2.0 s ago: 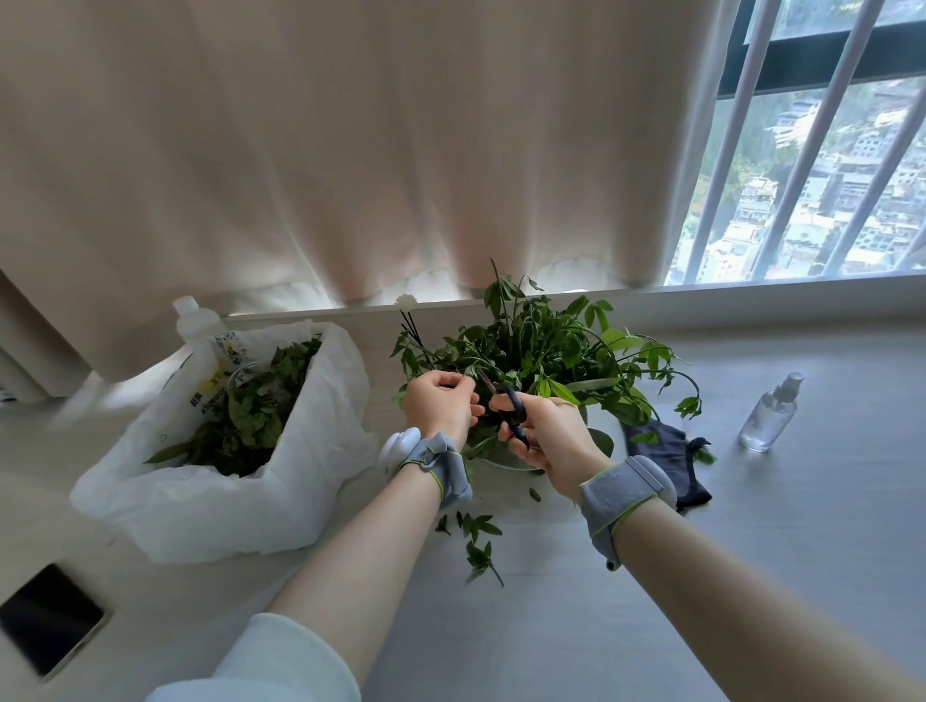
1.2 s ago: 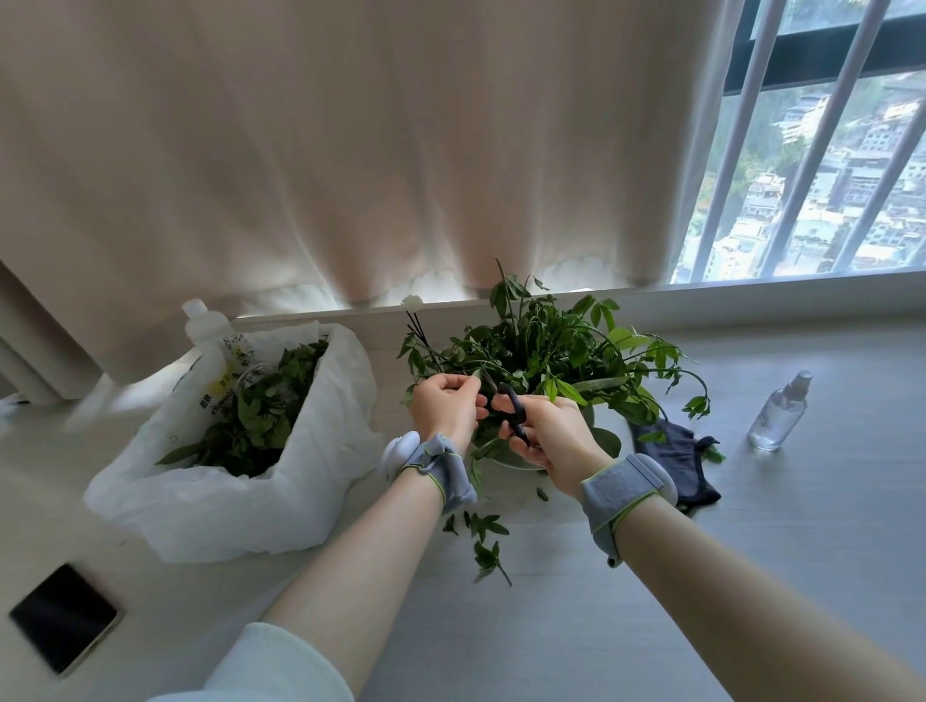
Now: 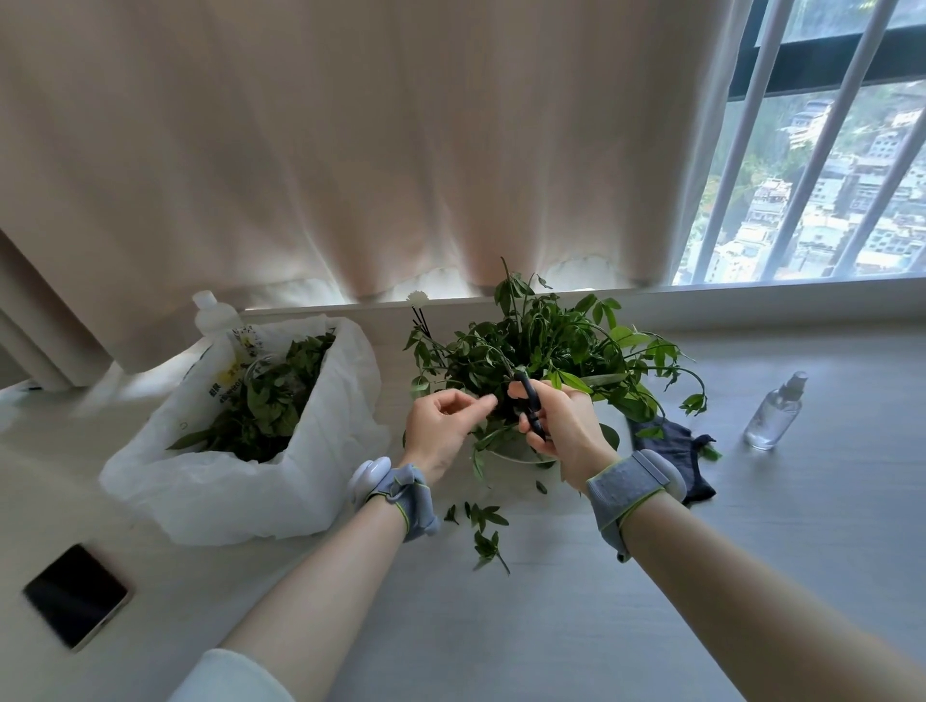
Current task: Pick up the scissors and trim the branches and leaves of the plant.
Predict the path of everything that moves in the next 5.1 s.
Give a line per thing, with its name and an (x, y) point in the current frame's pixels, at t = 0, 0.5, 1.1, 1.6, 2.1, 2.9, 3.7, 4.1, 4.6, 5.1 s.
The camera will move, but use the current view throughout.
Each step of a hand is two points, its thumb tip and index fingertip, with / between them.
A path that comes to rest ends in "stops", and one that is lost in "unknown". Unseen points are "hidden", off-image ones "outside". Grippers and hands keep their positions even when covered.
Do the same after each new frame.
black-handled scissors: (527, 398) (524, 404) (517, 405) (529, 411) (527, 398) (527, 393) (521, 451) (509, 454) (512, 452) (506, 441)
left hand: (496, 395)/(484, 416) (489, 416)/(490, 430) (461, 477)/(462, 474) unknown
right hand: (517, 384)/(506, 390) (517, 387)/(504, 393) (513, 416)/(512, 402) (526, 419)/(522, 406) (513, 397)/(513, 392) (511, 391)/(507, 392) (509, 457)/(509, 464) (497, 457)/(493, 467) (497, 457)/(487, 462) (494, 444)/(486, 447)

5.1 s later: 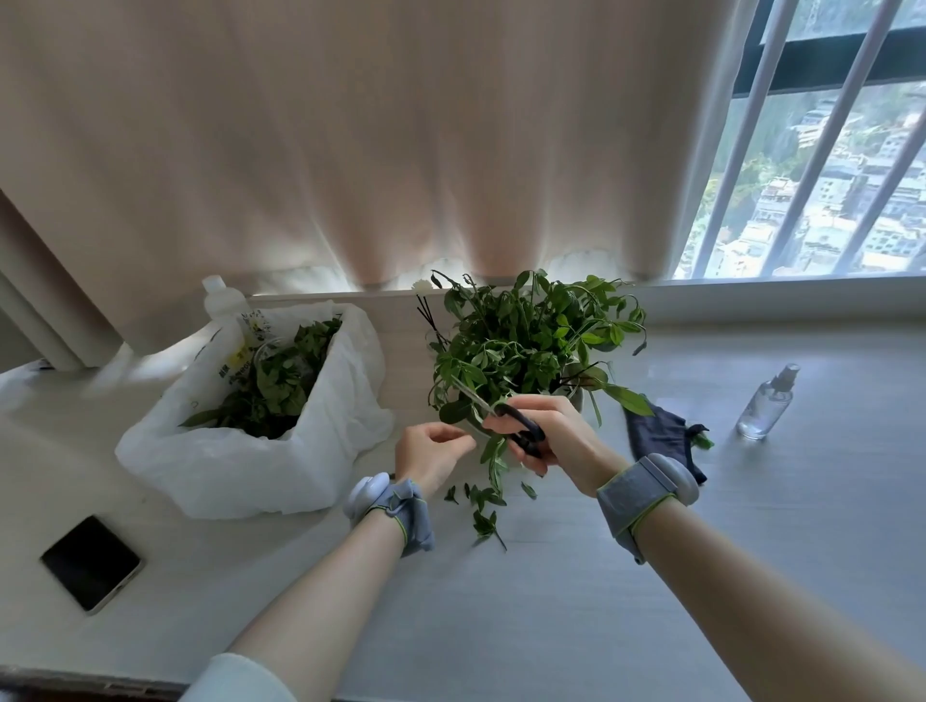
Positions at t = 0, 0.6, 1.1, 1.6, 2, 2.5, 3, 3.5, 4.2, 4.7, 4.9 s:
black-handled scissors: (506, 421) (535, 387) (538, 387) (550, 382) (563, 383) (603, 393) (653, 432) (647, 451) (643, 462) (628, 458) (622, 464)
left hand: (476, 437)/(471, 436) (468, 453)/(468, 440) (489, 465)/(484, 420) (485, 454)/(501, 421) (508, 470)/(521, 432) (538, 462)/(552, 434) (617, 436)/(602, 440) (601, 437)/(605, 440) (590, 452)/(570, 439) (574, 464)/(569, 456) (544, 452)/(549, 463)
right hand: (494, 423)/(487, 427) (522, 384)/(516, 384) (525, 386)/(523, 386) (541, 383)/(540, 383) (552, 382)/(555, 382) (593, 385)/(590, 386) (640, 424)/(632, 427) (633, 451)/(624, 462) (629, 463)/(623, 479) (608, 466)/(607, 475) (606, 466)/(602, 479)

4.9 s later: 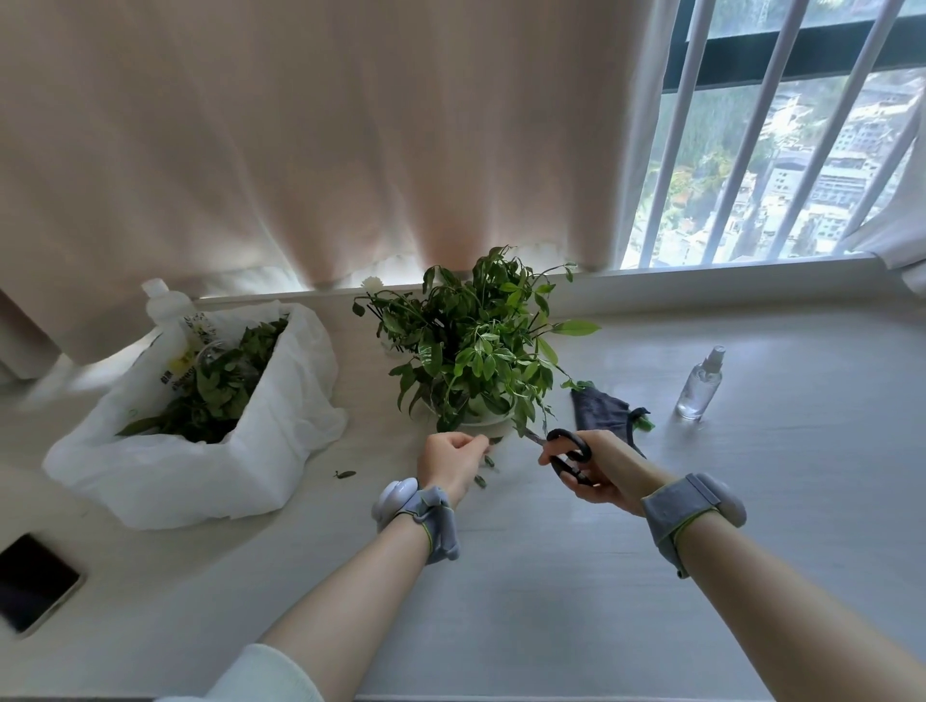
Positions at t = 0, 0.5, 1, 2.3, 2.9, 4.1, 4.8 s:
black-handled scissors: (557, 449) (523, 442) (519, 442) (562, 446) (557, 443) (535, 428) (529, 438)
left hand: (487, 442)/(491, 452) (467, 458)/(479, 425) (465, 456)/(475, 415) (518, 427)/(507, 427) (504, 415)/(504, 418) (498, 416)/(498, 420) (468, 429)/(466, 446)
right hand: (542, 452)/(539, 465) (513, 448)/(510, 455) (510, 443)/(504, 450) (548, 447)/(545, 457) (549, 445)/(542, 458) (517, 427)/(509, 433) (512, 440)/(509, 449)

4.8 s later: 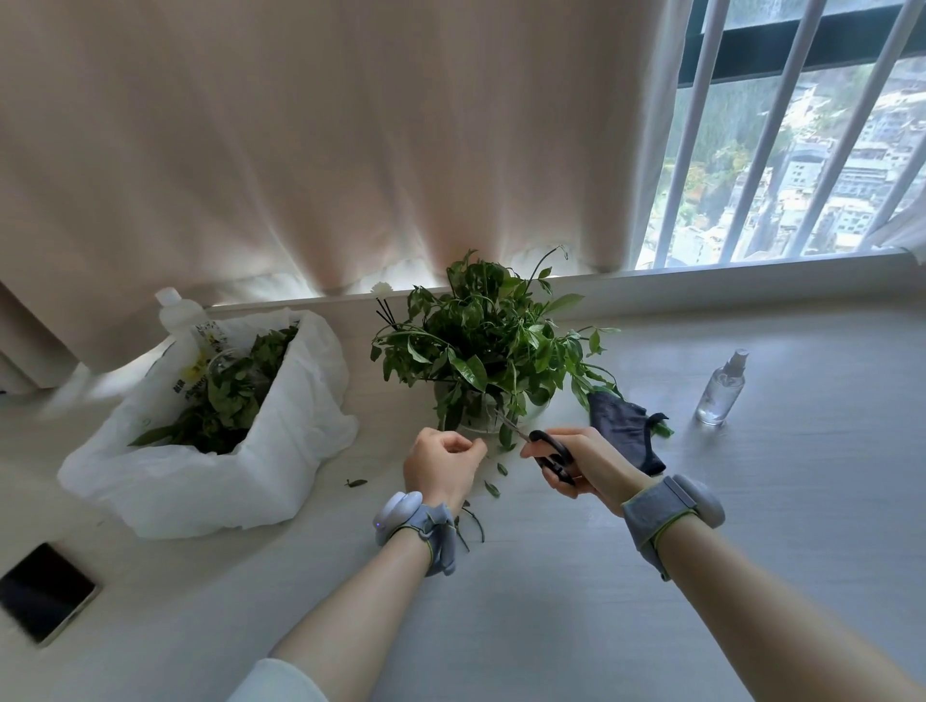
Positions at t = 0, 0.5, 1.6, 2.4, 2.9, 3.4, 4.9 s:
black-handled scissors: (543, 447) (536, 450) (547, 439) (542, 370) (546, 359) (551, 372) (540, 379)
left hand: (479, 438)/(477, 455) (476, 457)/(477, 437) (501, 482)/(516, 426) (477, 366)/(499, 358) (494, 356)/(510, 340) (490, 354)/(497, 332) (470, 318)/(477, 316)
right hand: (526, 450)/(522, 459) (517, 449)/(518, 457) (532, 440)/(533, 448) (531, 365)/(523, 370) (538, 352)/(527, 355) (543, 368)/(532, 372) (532, 377)/(521, 383)

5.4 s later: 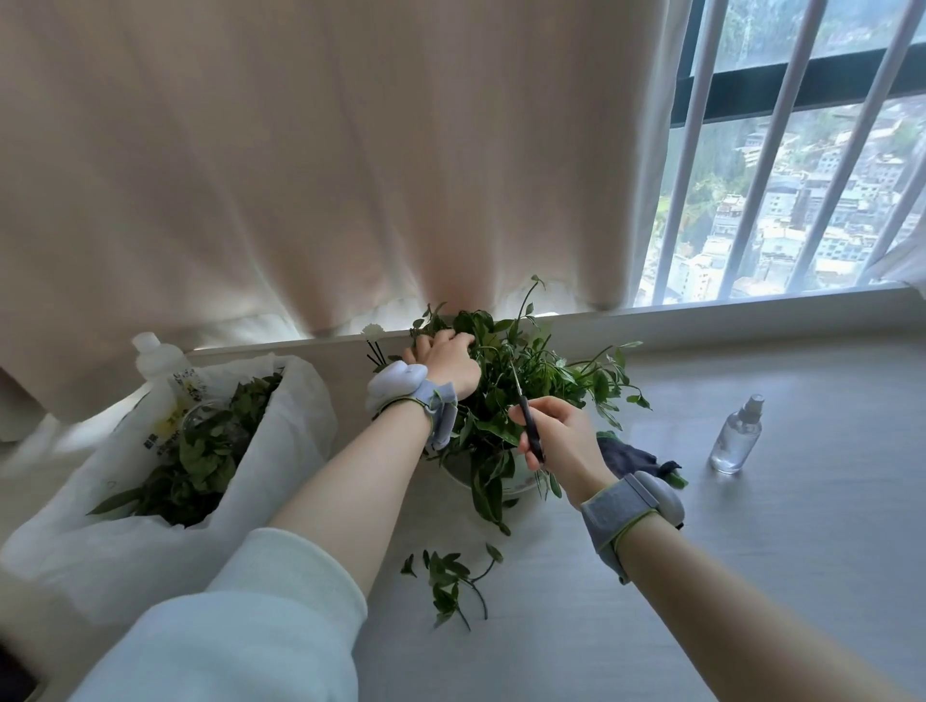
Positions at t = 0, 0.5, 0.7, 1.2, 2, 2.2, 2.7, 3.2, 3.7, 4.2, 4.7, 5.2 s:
black-handled scissors: (527, 415) (539, 410) (548, 408) (547, 411) (553, 418) (553, 419) (556, 426) (545, 445) (537, 446) (532, 445) (538, 445) (511, 459)
left hand: (459, 362)/(474, 338) (500, 340)/(519, 355) (491, 325)/(510, 322) (508, 366)/(501, 345) (525, 351)/(528, 349) (523, 350)/(531, 350) (484, 367)/(495, 359) (499, 413)/(498, 403) (488, 414)/(490, 398) (490, 417)/(489, 403) (496, 453)/(487, 422) (459, 488)/(473, 490)
right hand: (518, 412)/(510, 411) (530, 408)/(523, 409) (536, 405)/(532, 407) (539, 410)/(530, 411) (541, 416)/(537, 417) (544, 416)/(540, 418) (546, 424)/(541, 425) (537, 438)/(523, 449) (521, 438)/(512, 448) (512, 443)/(508, 446) (525, 439)/(514, 447) (495, 462)/(492, 464)

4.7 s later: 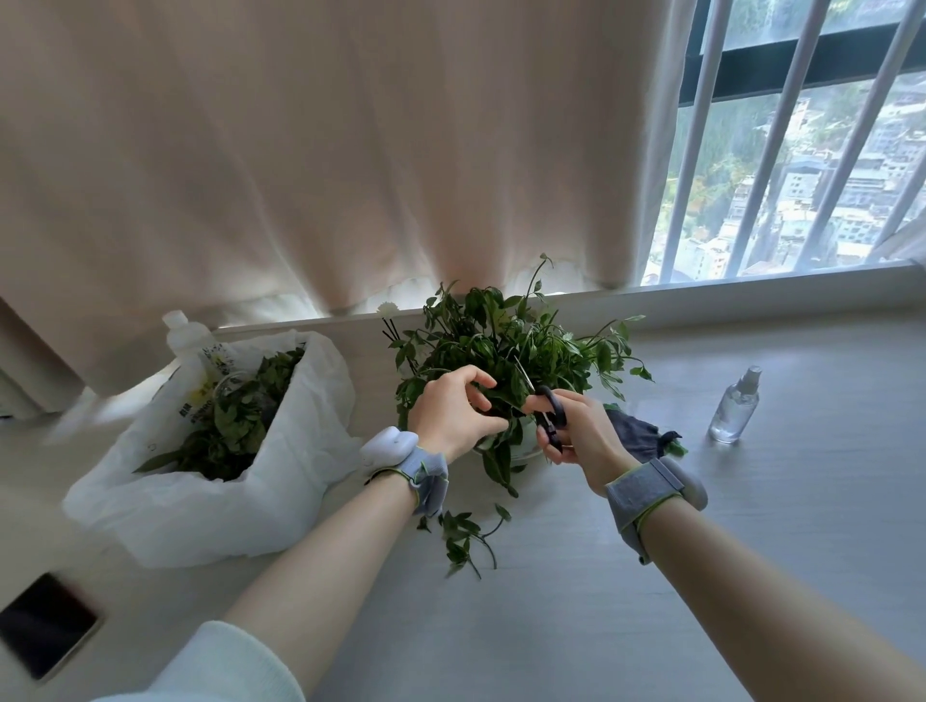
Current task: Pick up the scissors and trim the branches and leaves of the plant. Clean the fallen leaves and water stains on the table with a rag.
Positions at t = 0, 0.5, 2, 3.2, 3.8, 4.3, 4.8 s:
black-handled scissors: (546, 408) (521, 420) (512, 486) (557, 506) (609, 469) (692, 454) (687, 456)
left hand: (507, 415)/(499, 387) (472, 448)/(485, 450) (449, 488)/(476, 442) (496, 502)/(504, 462) (542, 485)/(548, 469) (649, 460)/(644, 429) (629, 438)/(631, 427)
right hand: (534, 403)/(523, 410) (506, 423)/(503, 425) (505, 477)/(499, 484) (557, 512)/(568, 509) (608, 476)/(620, 489) (697, 464)/(700, 465) (682, 460)/(700, 460)

